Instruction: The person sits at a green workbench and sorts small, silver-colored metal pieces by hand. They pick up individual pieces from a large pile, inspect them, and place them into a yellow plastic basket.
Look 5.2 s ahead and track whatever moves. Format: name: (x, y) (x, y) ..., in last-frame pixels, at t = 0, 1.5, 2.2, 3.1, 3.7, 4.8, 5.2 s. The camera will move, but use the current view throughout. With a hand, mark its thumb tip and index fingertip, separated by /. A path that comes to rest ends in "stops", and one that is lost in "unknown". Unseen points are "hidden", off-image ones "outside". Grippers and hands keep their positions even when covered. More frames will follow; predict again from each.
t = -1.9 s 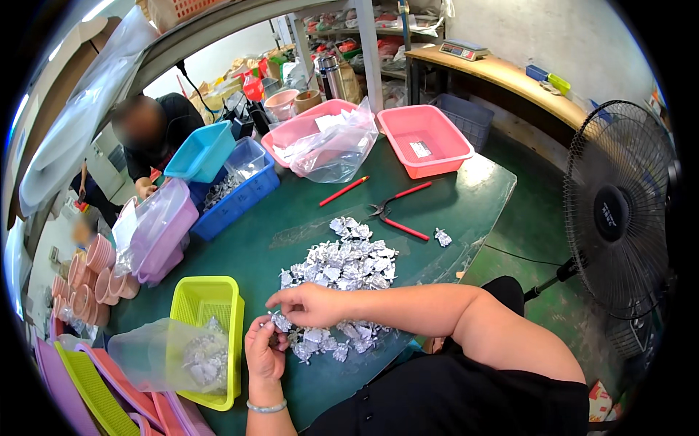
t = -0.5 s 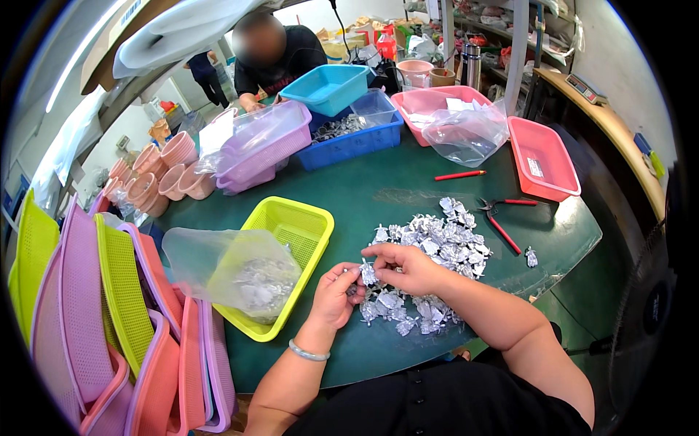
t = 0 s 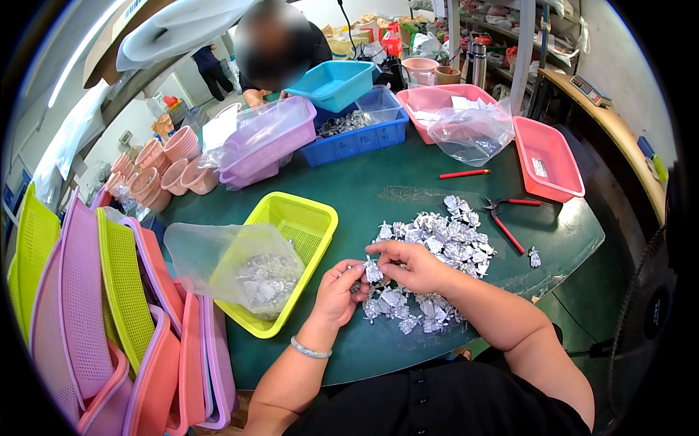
handful of silver metal pieces: (356, 287) (355, 284) (354, 285) (355, 285) (355, 285) (357, 287) (333, 294)
silver metal piece: (372, 271) (372, 268) (372, 268) (372, 267) (372, 268) (369, 277) (336, 280)
left hand: (359, 266)/(363, 267) (358, 263)/(363, 264) (358, 262)/(364, 264) (359, 262)/(364, 264) (360, 263)/(365, 265) (360, 261)/(367, 264) (325, 265)/(344, 265)
right hand: (383, 271)/(369, 252) (385, 278)/(367, 237) (384, 278)/(369, 235) (384, 278)/(370, 234) (385, 279)/(369, 234) (377, 290)/(360, 253) (415, 352)/(399, 319)

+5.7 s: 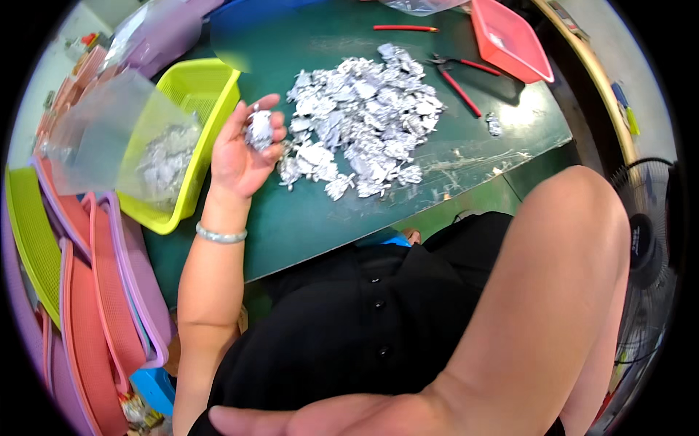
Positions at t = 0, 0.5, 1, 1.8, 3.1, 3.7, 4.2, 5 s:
silver metal piece: hidden hidden hidden hidden (310, 100) (321, 106) stops
left hand: (241, 104)/(275, 98) (273, 115)/(285, 110) (85, 124)/(81, 120) (272, 165)/(260, 138) (296, 110)/(308, 109) (303, 116)/(317, 110) (303, 114)/(324, 113) (306, 115)/(316, 110)
right hand: (258, 411)/outside (376, 149)/(355, 126) (322, 168)/(304, 150) (325, 168)/(304, 149) (320, 78)/(304, 67) (321, 83)/(309, 71) (322, 85)/(310, 70) (325, 89)/(305, 74)

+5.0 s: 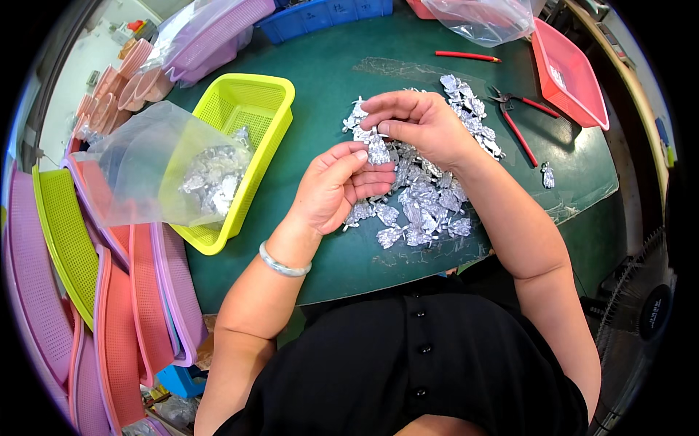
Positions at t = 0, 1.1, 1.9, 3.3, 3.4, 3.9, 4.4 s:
silver metal piece: (378, 150) hidden (354, 180) (352, 176) (342, 168) (329, 172) hidden
silver metal piece: hidden hidden (378, 150) (363, 163) (348, 154) (329, 164) (330, 161)
left hand: (361, 153)/(372, 148) (370, 159)/(369, 156) (357, 151)/(365, 155) (352, 152)/(364, 148) (339, 143)/(350, 140) (334, 140)/(340, 142) (361, 151)/(361, 149)
right hand: (383, 127)/(363, 108) (382, 141)/(365, 117) (380, 126)/(370, 108) (382, 127)/(361, 98) (389, 127)/(370, 100) (391, 150)/(369, 125) (387, 141)/(370, 116)

